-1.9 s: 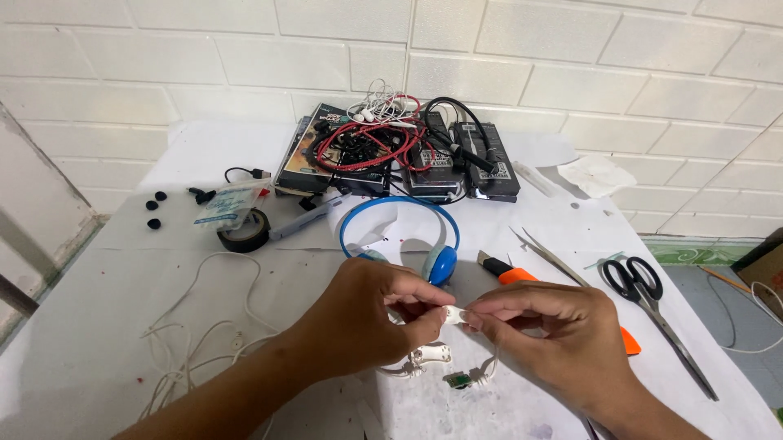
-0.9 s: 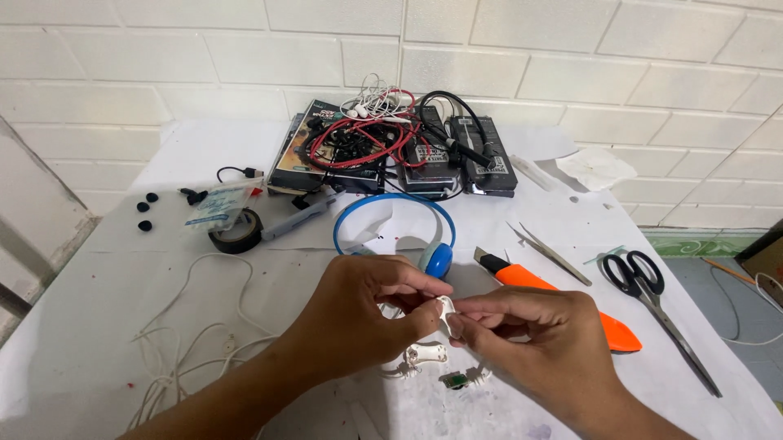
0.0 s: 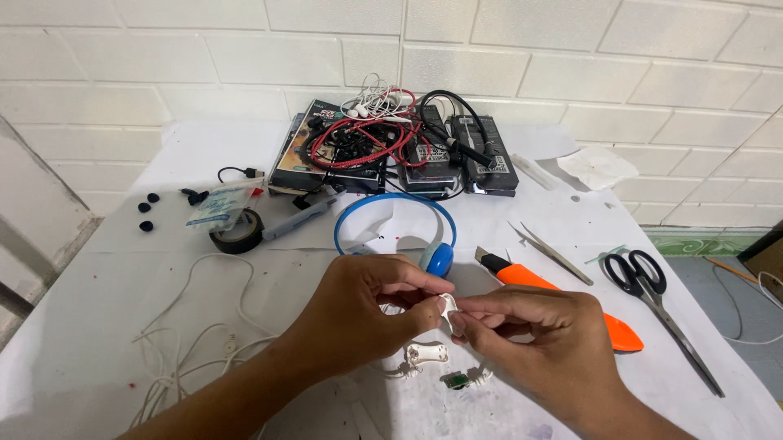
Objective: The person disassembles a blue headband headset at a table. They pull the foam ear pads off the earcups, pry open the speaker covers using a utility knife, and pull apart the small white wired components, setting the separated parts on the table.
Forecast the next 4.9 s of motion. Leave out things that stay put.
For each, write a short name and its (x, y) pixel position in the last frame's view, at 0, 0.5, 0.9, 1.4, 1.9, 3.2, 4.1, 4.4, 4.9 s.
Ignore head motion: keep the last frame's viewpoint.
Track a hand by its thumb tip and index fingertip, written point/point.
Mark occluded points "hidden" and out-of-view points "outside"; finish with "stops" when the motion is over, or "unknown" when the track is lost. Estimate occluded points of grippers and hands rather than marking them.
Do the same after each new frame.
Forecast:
small white plastic casing half: (449, 310) (448, 311) (449, 309) (450, 309) (451, 303) (450, 302) (449, 303) (459, 301) (462, 300)

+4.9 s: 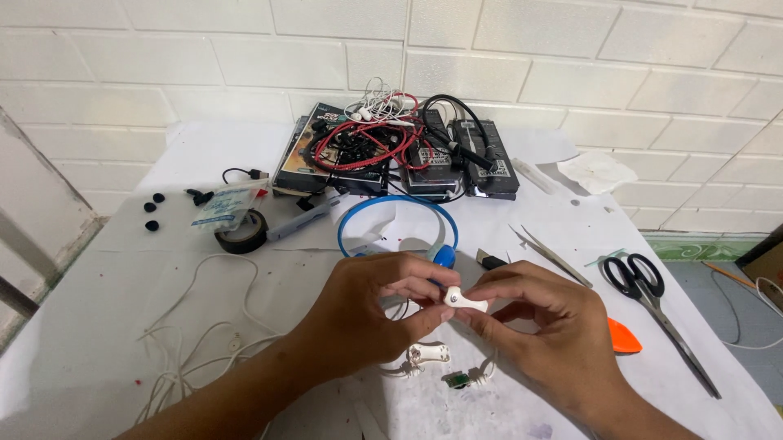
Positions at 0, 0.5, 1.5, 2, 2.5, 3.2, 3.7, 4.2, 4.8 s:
small white plastic casing half: (464, 301) (466, 306) (454, 312) (456, 308) (455, 308) (522, 237) hidden hidden (471, 209)
left hand: (443, 325)/(453, 285) (441, 318)/(451, 280) (430, 328)/(453, 287) (443, 330)/(450, 293) (437, 329)/(452, 289) (387, 216)/(399, 196) (364, 202)/(374, 204) (388, 299)/(388, 260) (391, 287)/(380, 265)
right hand: (467, 326)/(466, 307) (463, 329)/(464, 310) (466, 338)/(476, 338) (468, 334)/(478, 337) (467, 335)/(477, 335) (525, 255)/(517, 247) (476, 242)/(475, 219) (474, 247)/(444, 213) (441, 296)/(425, 241)

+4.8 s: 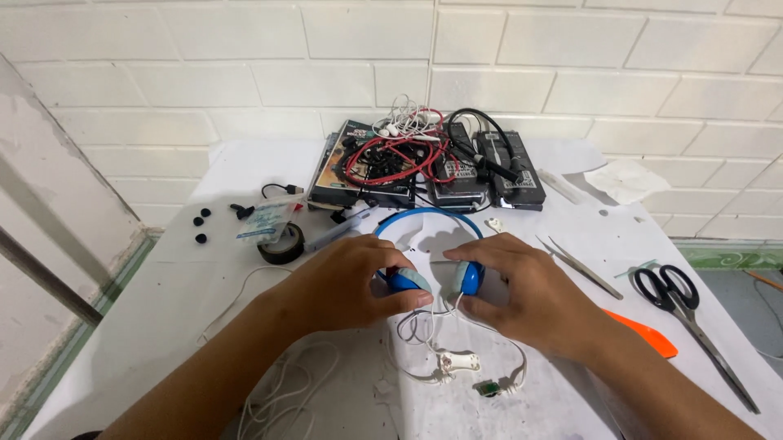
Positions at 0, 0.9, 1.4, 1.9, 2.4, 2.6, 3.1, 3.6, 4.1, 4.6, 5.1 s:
blue headband headset: (431, 252) (472, 231) (474, 230) (475, 230) (477, 232) (477, 231) (451, 226) (450, 228) (451, 229) (455, 217) (436, 220)
pale blue foam ear pad: (415, 277) (433, 275) (442, 277) (441, 279) (443, 273) (442, 272) (498, 231) (521, 310) (512, 321) stops
pale blue foam ear pad: (460, 276) (479, 288) (479, 289) (480, 288) (484, 289) (481, 286) (475, 270) (472, 274) (472, 273) (470, 260) (467, 253)
left hand: (424, 301)/(412, 279) (429, 311)/(435, 246) (447, 315)/(445, 254) (440, 314)/(443, 260) (437, 307)/(442, 255) (433, 311)/(442, 250) (424, 299)/(419, 242) (413, 302)/(412, 250) (415, 302)/(413, 250) (426, 284)/(412, 244) (431, 277)/(421, 235)
right hand: (472, 310)/(456, 256) (439, 312)/(436, 241) (444, 306)/(434, 278) (447, 307)/(435, 275) (450, 297)/(434, 262) (453, 299)/(438, 261) (495, 260)/(482, 213) (525, 302)/(498, 307) (512, 280)/(511, 237) (489, 279)/(524, 231) (466, 289)/(471, 230)

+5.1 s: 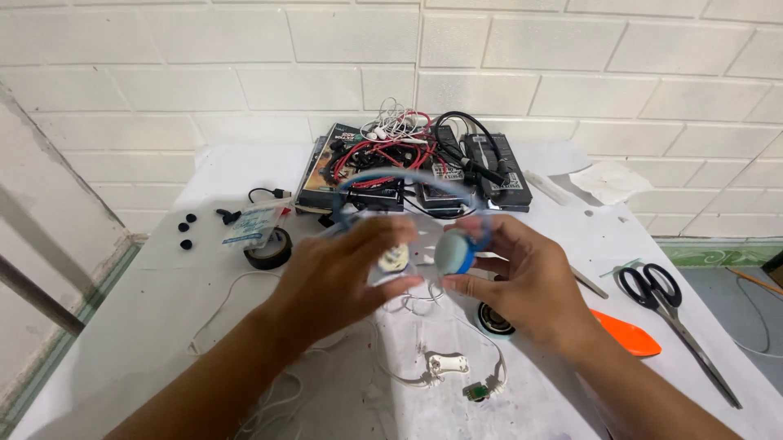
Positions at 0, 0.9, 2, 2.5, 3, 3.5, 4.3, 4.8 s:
blue headband headset: (414, 220) (372, 227) (361, 240) (358, 245) (358, 248) (371, 232) (383, 220) (409, 206)
pale blue foam ear pad: (449, 253) (426, 271) (420, 278) (416, 285) (420, 280) (427, 273) hidden hidden
left hand: (415, 278)/(404, 236) (423, 307)/(427, 249) (429, 319)/(422, 262) (429, 326)/(418, 272) (430, 324)/(420, 269) (419, 314)/(431, 250) (388, 254)/(410, 217) (364, 223)/(367, 212)
right hand: (450, 290)/(454, 230) (431, 298)/(427, 256) (429, 304)/(419, 259) (428, 310)/(417, 266) (431, 307)/(420, 263) (441, 298)/(432, 262) (445, 280)/(441, 238) (455, 269)/(459, 215)

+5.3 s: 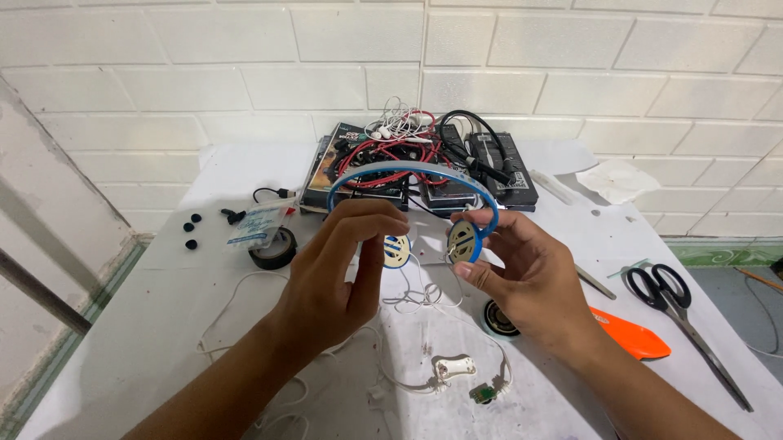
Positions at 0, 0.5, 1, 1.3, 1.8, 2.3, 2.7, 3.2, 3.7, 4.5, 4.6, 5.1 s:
blue headband headset: (414, 211) (404, 208) (397, 223) (388, 236) (382, 231) (429, 188) (447, 189) (389, 230) (355, 296) (385, 302) (386, 302) (405, 299)
metal tweezers: (595, 282) (595, 282) (595, 282) (595, 282) (595, 282) (595, 282) (595, 282) (595, 282) (595, 282) (479, 253) (466, 258) (442, 278)
left hand: (385, 239)/(394, 228) (439, 292)/(447, 260) (439, 286)/(437, 269) (437, 286)/(436, 276) (437, 288)/(429, 266) (467, 304)/(439, 289) (414, 242)/(381, 208) (373, 223)/(422, 218) (406, 238)/(422, 233) (416, 249)/(427, 242) (416, 249)/(424, 248) (416, 249)/(422, 246)
right hand: (459, 275)/(464, 219) (454, 287)/(440, 235) (451, 295)/(436, 246) (449, 303)/(437, 254) (449, 300)/(439, 257) (484, 237)/(465, 221) (505, 224)/(467, 222) (467, 256)/(440, 240) (452, 286)/(444, 278) (501, 259)/(482, 264) (489, 272)/(467, 276) (472, 296)/(463, 292)

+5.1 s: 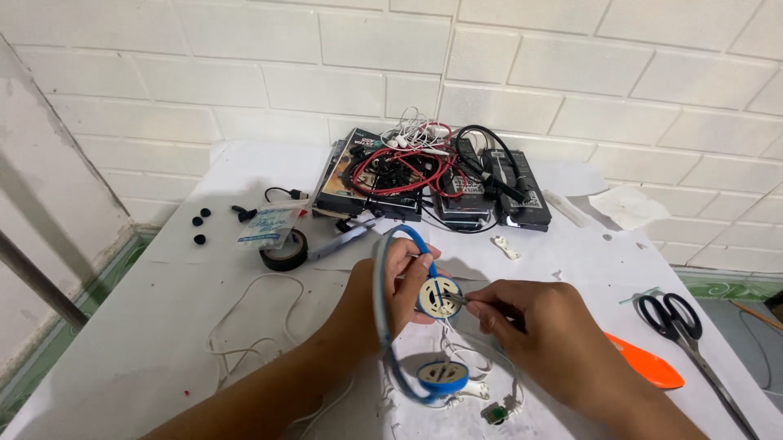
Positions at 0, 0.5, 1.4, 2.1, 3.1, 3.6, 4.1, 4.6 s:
blue headband headset: (416, 315) (435, 319) (433, 316) (435, 315) (435, 326) (445, 316) (437, 326) (448, 328)
left hand: (431, 265)/(435, 262) (432, 267)/(436, 261) (432, 264)/(432, 261) (429, 262)/(432, 257) (441, 271)/(446, 266) (430, 282)/(440, 264) (438, 282)/(448, 269) (439, 287)/(458, 276)
right hand: (484, 317)/(474, 312) (476, 319)/(469, 310) (473, 314)/(466, 296) (484, 309)/(471, 290) (493, 312)/(475, 300) (488, 309)/(473, 297) (485, 311)/(467, 297) (501, 323)/(472, 296)

